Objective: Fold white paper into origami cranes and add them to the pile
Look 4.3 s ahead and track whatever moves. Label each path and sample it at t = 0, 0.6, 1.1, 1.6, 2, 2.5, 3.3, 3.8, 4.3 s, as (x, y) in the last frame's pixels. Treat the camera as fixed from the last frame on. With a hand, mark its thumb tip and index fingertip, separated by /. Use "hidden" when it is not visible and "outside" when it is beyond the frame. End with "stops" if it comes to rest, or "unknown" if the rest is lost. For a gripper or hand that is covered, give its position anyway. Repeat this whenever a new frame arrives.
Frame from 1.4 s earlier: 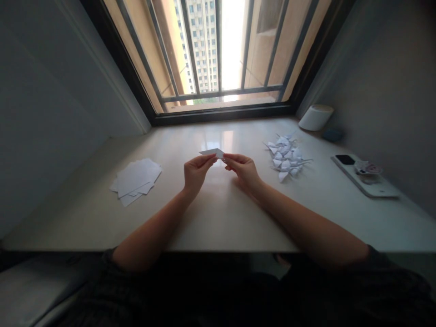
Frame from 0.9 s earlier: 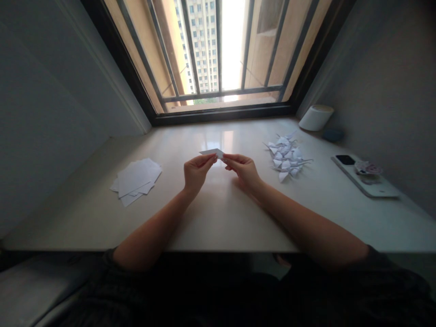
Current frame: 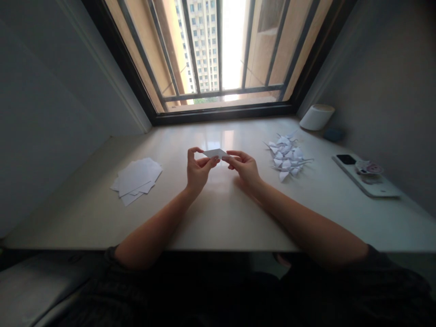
left hand: (218, 158)/(203, 152) (216, 157)/(201, 150) (217, 158)/(204, 150) (219, 160)/(208, 151) (219, 159)/(209, 152) (214, 156)/(203, 150) (212, 154)/(204, 148) (219, 162)/(212, 147) (218, 161)/(212, 148)

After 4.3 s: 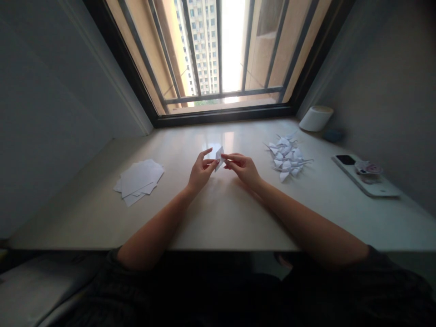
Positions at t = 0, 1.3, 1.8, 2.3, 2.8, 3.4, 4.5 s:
left hand: (219, 162)/(213, 150) (220, 163)/(220, 158) (218, 161)/(215, 159) (219, 162)/(218, 160) (221, 163)/(220, 159) (221, 162)/(220, 160) (219, 160)/(216, 154)

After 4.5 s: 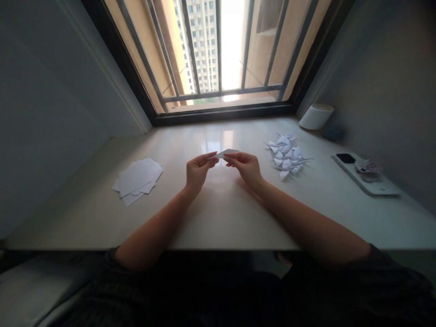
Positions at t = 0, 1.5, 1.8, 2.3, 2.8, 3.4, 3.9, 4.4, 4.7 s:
left hand: (218, 159)/(216, 152) (219, 159)/(216, 152) (219, 158)/(217, 152) (219, 158)/(218, 152) (223, 162)/(223, 161) (225, 165)/(223, 167) (227, 165)/(225, 167) (229, 165)/(227, 170) (228, 167)/(226, 173)
right hand: (225, 159)/(225, 156) (227, 157)/(229, 155) (228, 156)/(231, 156) (230, 155)/(234, 158) (226, 159)/(228, 156) (226, 159)/(234, 155) (225, 158)/(236, 155) (230, 155)/(240, 152) (230, 156)/(239, 154)

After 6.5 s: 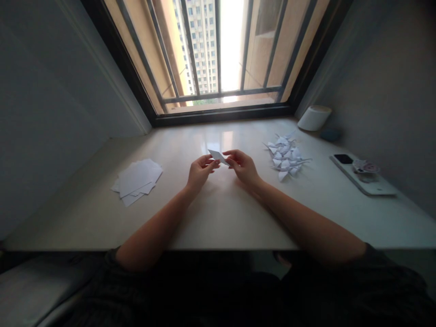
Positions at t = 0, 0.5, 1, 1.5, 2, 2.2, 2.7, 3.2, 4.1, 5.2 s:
partly folded white paper crane: (218, 156) (217, 157) (216, 157) (218, 156) (219, 155) (218, 155) (217, 154) (219, 157) (227, 154) (226, 155)

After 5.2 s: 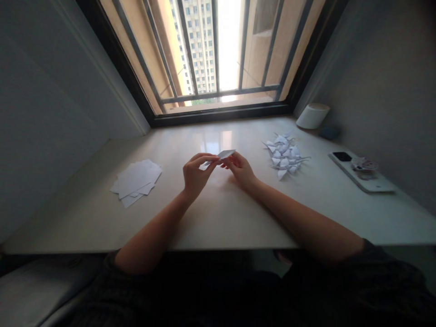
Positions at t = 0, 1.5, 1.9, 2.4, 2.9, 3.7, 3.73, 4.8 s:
partly folded white paper crane: (225, 154) (216, 161) (215, 161) (212, 158) (211, 158) (215, 164) (215, 164) (217, 167)
left hand: (220, 162)/(219, 159) (220, 161)/(218, 163) (219, 161)/(217, 165) (215, 158)/(215, 162) (212, 155)/(213, 159) (215, 157)/(216, 165) (215, 157)/(216, 165) (221, 161)/(218, 170)
right hand: (223, 159)/(221, 158) (220, 162)/(218, 162) (221, 165)/(215, 161) (217, 167)/(213, 157) (217, 170)/(212, 154) (216, 170)/(215, 166) (216, 170)/(215, 166) (216, 171)/(216, 172)

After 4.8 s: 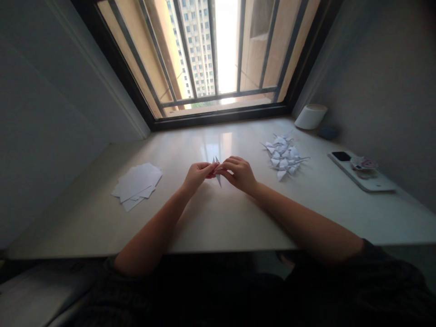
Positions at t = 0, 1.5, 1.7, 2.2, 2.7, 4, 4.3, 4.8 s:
partly folded white paper crane: (217, 169) (218, 162) (218, 162) (216, 164) (217, 165) (214, 163) (214, 164) (216, 160)
left hand: (220, 163)/(218, 172) (218, 163)/(220, 164) (218, 163)/(219, 165) (217, 161)/(219, 164) (216, 161)/(217, 166) (212, 159)/(213, 158) (210, 156)/(214, 158) (205, 153)/(212, 158)
right hand: (215, 173)/(216, 174) (220, 161)/(220, 162) (220, 162)/(221, 161) (219, 165)/(220, 164) (218, 164)/(218, 163) (217, 167)/(218, 168) (216, 167)/(218, 170) (220, 164)/(221, 166)

